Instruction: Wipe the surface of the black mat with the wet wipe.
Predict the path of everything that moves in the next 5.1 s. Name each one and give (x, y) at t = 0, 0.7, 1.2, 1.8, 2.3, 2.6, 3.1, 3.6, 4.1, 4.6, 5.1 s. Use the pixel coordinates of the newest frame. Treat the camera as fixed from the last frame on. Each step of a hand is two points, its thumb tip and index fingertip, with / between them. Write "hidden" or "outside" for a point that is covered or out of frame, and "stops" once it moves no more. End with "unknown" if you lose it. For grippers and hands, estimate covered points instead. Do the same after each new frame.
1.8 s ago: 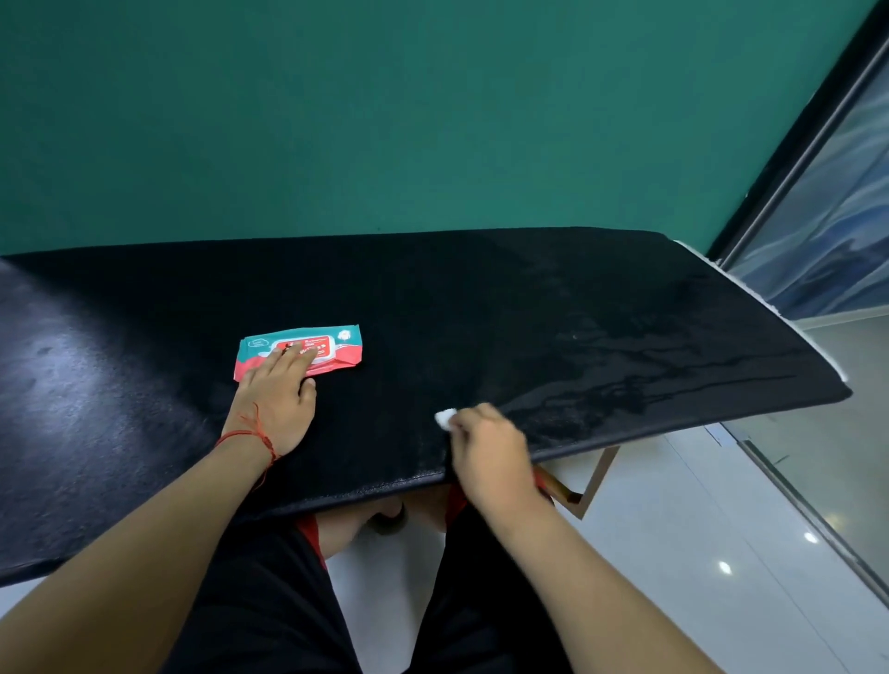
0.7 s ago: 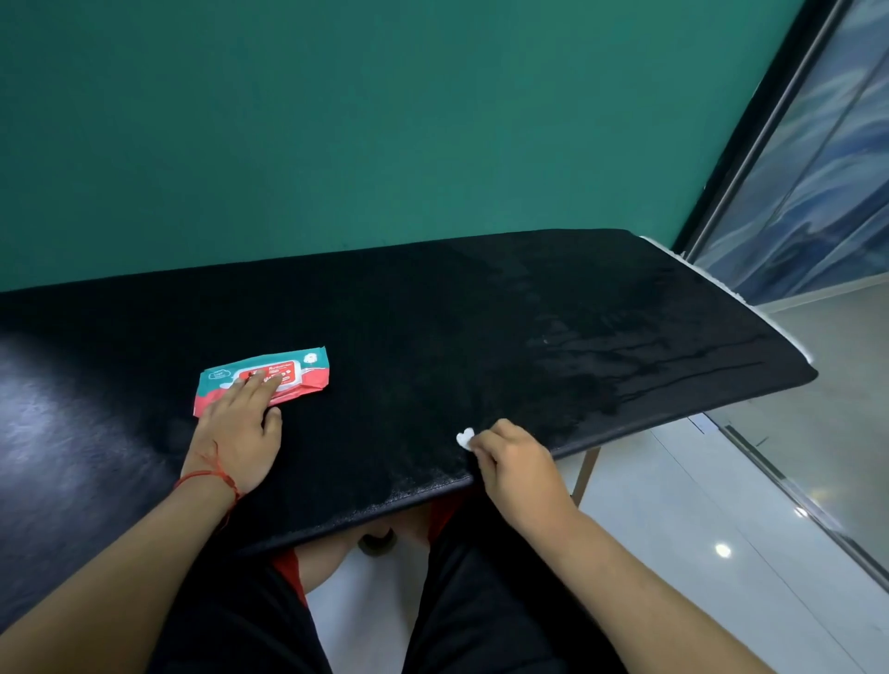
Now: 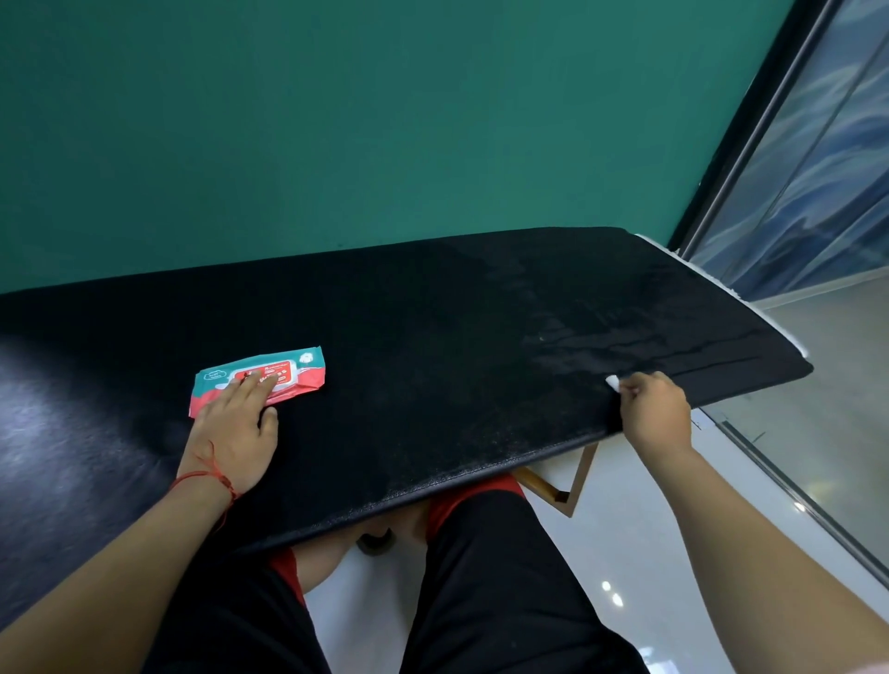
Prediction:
crumpled white wet wipe: (614, 384) (395, 403) (378, 431) (121, 495) (121, 495) (121, 495) (62, 501) (287, 434) (465, 420) (404, 390) (338, 369)
pink and teal wipes pack: (258, 381) (258, 381) (258, 381) (258, 381) (258, 381) (258, 381) outside (152, 399) (202, 382) stops
large black mat: (350, 381) (350, 381) (350, 381) (357, 364) (242, 389) (210, 403) (298, 396) stops
left hand: (268, 409)/(265, 377) (268, 410)/(269, 377) (301, 436)/(294, 395) (273, 505)/(300, 436) outside/(15, 553) outside (18, 463)/outside (175, 420)/(175, 384) (242, 406)/(232, 372) (244, 405)/(230, 372) (233, 409)/(214, 378)
right hand: (636, 395)/(625, 398) (410, 407)/(406, 413) (386, 441)/(378, 422) (559, 450)/(530, 392) (370, 496)/(331, 440) (258, 532)/(300, 473) (100, 532)/(66, 497) (301, 482)/(288, 443) (474, 448)/(463, 441) (410, 408)/(401, 406) (354, 392)/(344, 393)

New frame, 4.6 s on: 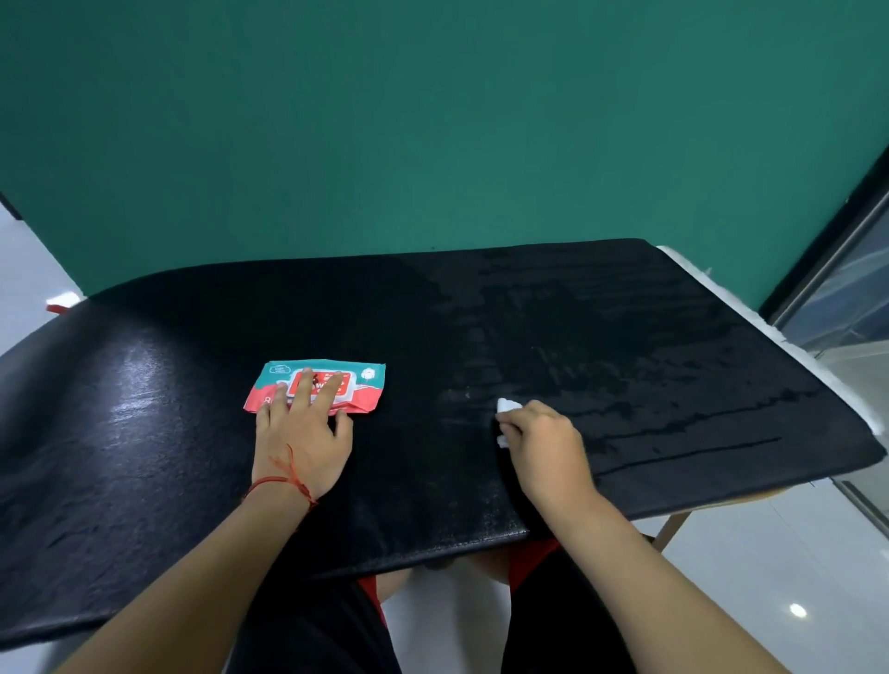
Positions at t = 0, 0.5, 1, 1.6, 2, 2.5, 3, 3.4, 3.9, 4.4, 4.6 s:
crumpled white wet wipe: (506, 413) (435, 382) (539, 388) (475, 403) (452, 384) (455, 354) (457, 367) (481, 358) (479, 350) (438, 298) (408, 289)
left hand: (342, 410)/(330, 374) (331, 414)/(314, 379) (331, 415)/(312, 380) (332, 415)/(313, 378) (332, 415)/(313, 379) (334, 414)/(324, 370) (483, 394)/(477, 359) (485, 382)/(498, 351) (487, 373)/(501, 342) (447, 311)/(449, 292) (426, 299)/(418, 282)
right hand: (512, 435)/(503, 431) (451, 409)/(441, 409) (545, 411)/(533, 405) (493, 410)/(487, 416) (472, 381)/(459, 394) (472, 352)/(456, 346) (524, 336)/(517, 326) stops

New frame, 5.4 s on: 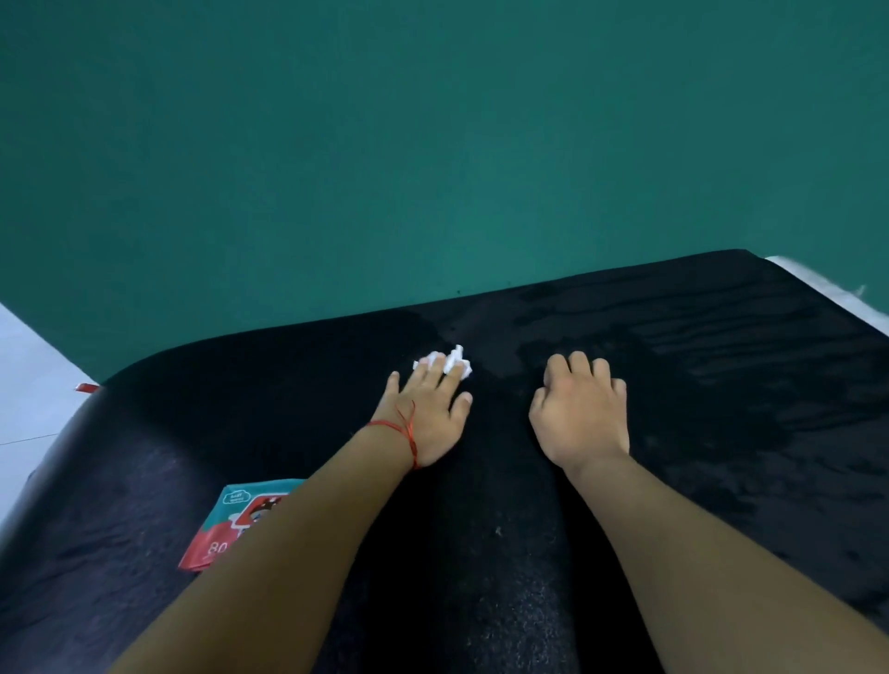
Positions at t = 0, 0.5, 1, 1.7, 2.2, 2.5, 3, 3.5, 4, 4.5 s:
crumpled white wet wipe: (444, 364) (405, 308) (525, 288) (413, 307) (537, 303) (462, 313) (506, 327) (452, 336) (446, 329) (568, 332)
left hand: (464, 391)/(463, 358) (427, 323)/(415, 303) (541, 305)/(538, 290) (444, 319)/(416, 306) (553, 315)/(551, 304) (489, 327)/(469, 308) (520, 348)/(525, 325) (457, 354)/(465, 329) (451, 348)/(458, 322) (577, 373)/(587, 337)
right hand: (546, 386)/(553, 379) (548, 387)/(553, 385) (545, 388)/(553, 384) (547, 386)/(551, 383) (548, 384)/(556, 384) (548, 387)/(551, 386) (553, 385)/(552, 384) (556, 382)/(554, 387) (553, 380)/(550, 384) (587, 378)/(583, 373)

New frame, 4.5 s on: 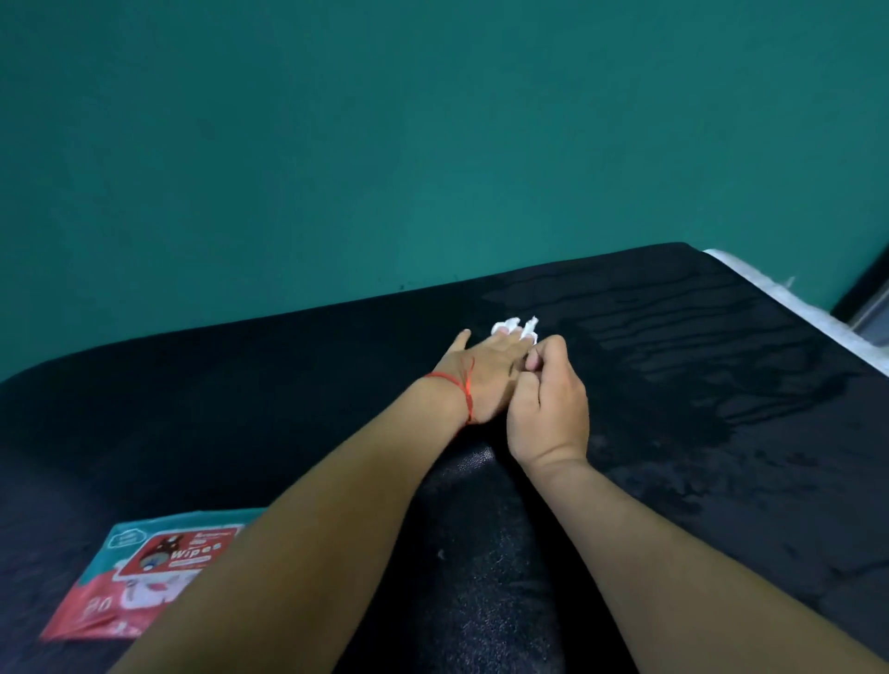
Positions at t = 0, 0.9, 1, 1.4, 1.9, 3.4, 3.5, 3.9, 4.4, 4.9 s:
crumpled white wet wipe: (515, 329) (469, 385) (465, 407) (454, 428) (442, 429) (488, 511) (468, 565) (494, 650) (609, 486) outside
left hand: (525, 374)/(534, 334) (462, 425)/(486, 377) (463, 452)/(482, 399) (413, 446)/(434, 407) (386, 496)/(396, 455) (375, 500)/(391, 451) (375, 503)/(391, 454) stops
right hand: (534, 380)/(529, 376) (539, 376)/(532, 372) (542, 375)/(533, 372) (500, 399)/(477, 388) (449, 430)/(442, 418) (496, 502)/(492, 503) (477, 556)/(470, 552) (506, 630)/(496, 632) (616, 478)/(607, 482) outside

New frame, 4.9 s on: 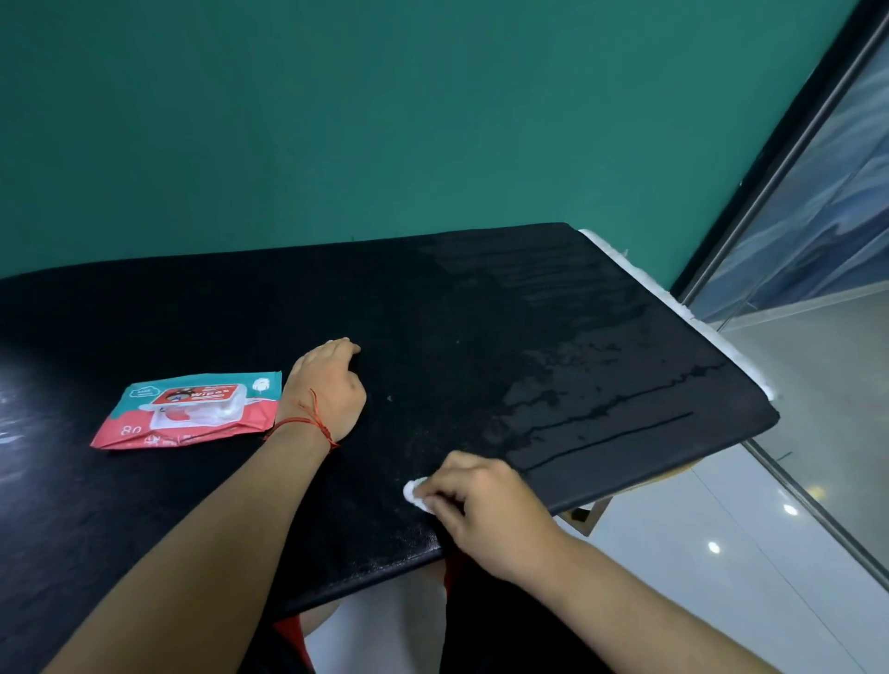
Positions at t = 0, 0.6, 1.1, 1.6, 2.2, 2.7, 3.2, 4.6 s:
crumpled white wet wipe: (418, 493) (517, 380) (406, 509) (594, 422) (483, 461) (546, 412) (383, 553) (442, 488)
pink and teal wipes pack: (190, 409) (190, 409) (190, 409) (190, 409) (190, 409) (190, 409) (190, 409) (165, 411)
left hand: (343, 371)/(352, 345) (345, 370)/(351, 344) (342, 369)/(351, 345) (343, 370)/(352, 345) (343, 370)/(353, 346) (345, 370)/(353, 345) (343, 370)/(352, 348) (302, 373)/(274, 353)
right hand: (425, 496)/(414, 496) (522, 383)/(516, 385) (419, 518)/(405, 515) (602, 423)/(596, 425) (486, 469)/(486, 467) (546, 416)/(546, 424) (386, 549)/(389, 563) (449, 496)/(441, 499)

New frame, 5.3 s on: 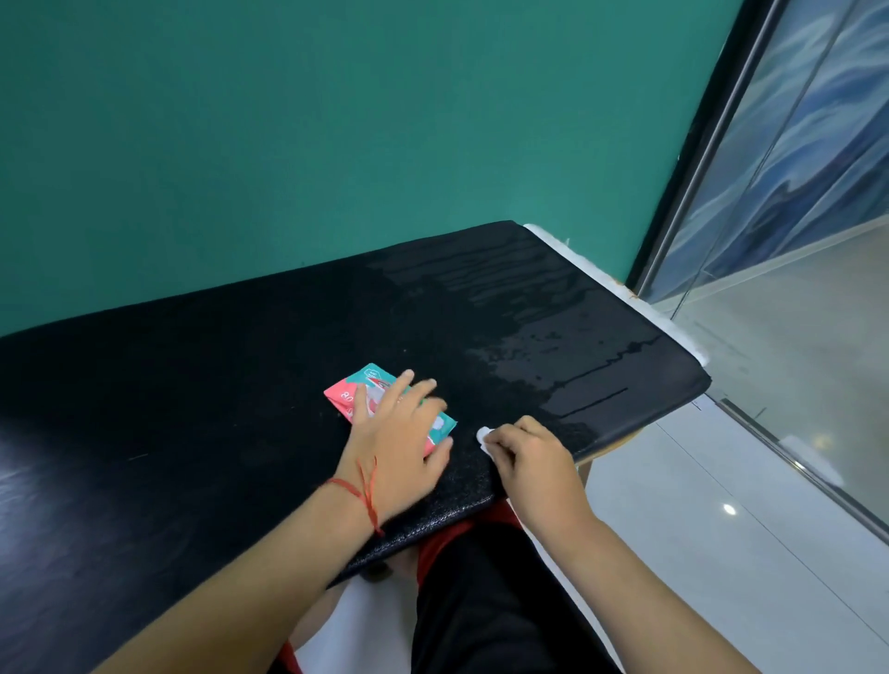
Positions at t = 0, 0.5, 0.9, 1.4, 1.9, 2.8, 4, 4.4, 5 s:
crumpled white wet wipe: (485, 439) (482, 434) (408, 482) (394, 526) (613, 436) (655, 418) (643, 396) (533, 422) (565, 400)
pink and teal wipes pack: (388, 409) (389, 419) (389, 419) (292, 477) (296, 447) stops
large black mat: (271, 417) (262, 423) (200, 456) (271, 455) stops
left hand: (452, 443)/(441, 413) (399, 543)/(412, 476) (338, 613)/(344, 543) (359, 553)/(351, 538) (405, 450)/(402, 420) (400, 453)/(400, 425) stops
right hand: (489, 446)/(489, 448) (487, 442)/(486, 437) (415, 496)/(412, 484) (404, 534)/(393, 537) (622, 439)/(620, 448) (663, 425)/(654, 430) (651, 407)/(643, 408) (547, 436)/(533, 442) (574, 409)/(567, 416)

